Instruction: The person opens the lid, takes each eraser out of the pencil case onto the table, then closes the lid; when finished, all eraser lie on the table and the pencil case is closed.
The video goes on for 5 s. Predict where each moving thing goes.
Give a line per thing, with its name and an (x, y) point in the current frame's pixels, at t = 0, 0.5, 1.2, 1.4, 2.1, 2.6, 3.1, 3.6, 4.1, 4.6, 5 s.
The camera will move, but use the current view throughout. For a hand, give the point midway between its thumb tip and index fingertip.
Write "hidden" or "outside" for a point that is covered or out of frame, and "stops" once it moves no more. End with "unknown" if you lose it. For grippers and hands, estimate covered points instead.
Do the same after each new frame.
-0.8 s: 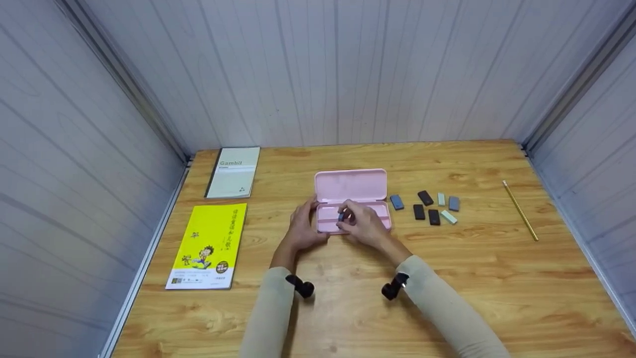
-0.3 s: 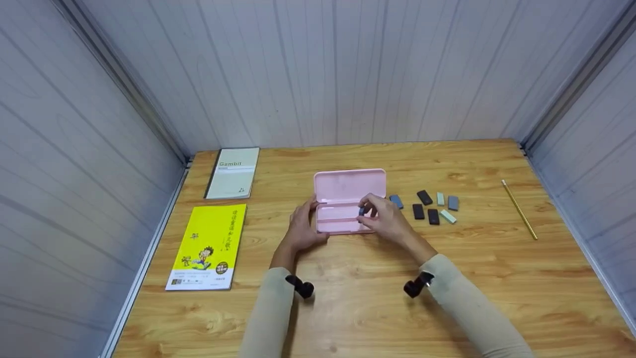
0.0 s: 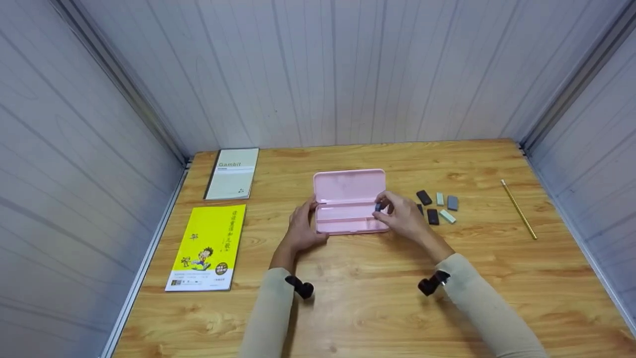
blue-gray eraser: (379, 207) (406, 210) (408, 216) (407, 217) (403, 215) (404, 218) (404, 218) (404, 218) (404, 218) (404, 218) hidden
pink pencil case with hinged lid: (351, 202) (351, 202) (351, 202) (351, 202) (351, 202) (351, 202) (351, 202) (351, 201) (351, 203) (352, 211) (351, 215)
right hand: (372, 207) (399, 210) (403, 216) (402, 216) (400, 212) (395, 192) (385, 179) (379, 177) (380, 180) (380, 192) (371, 213)

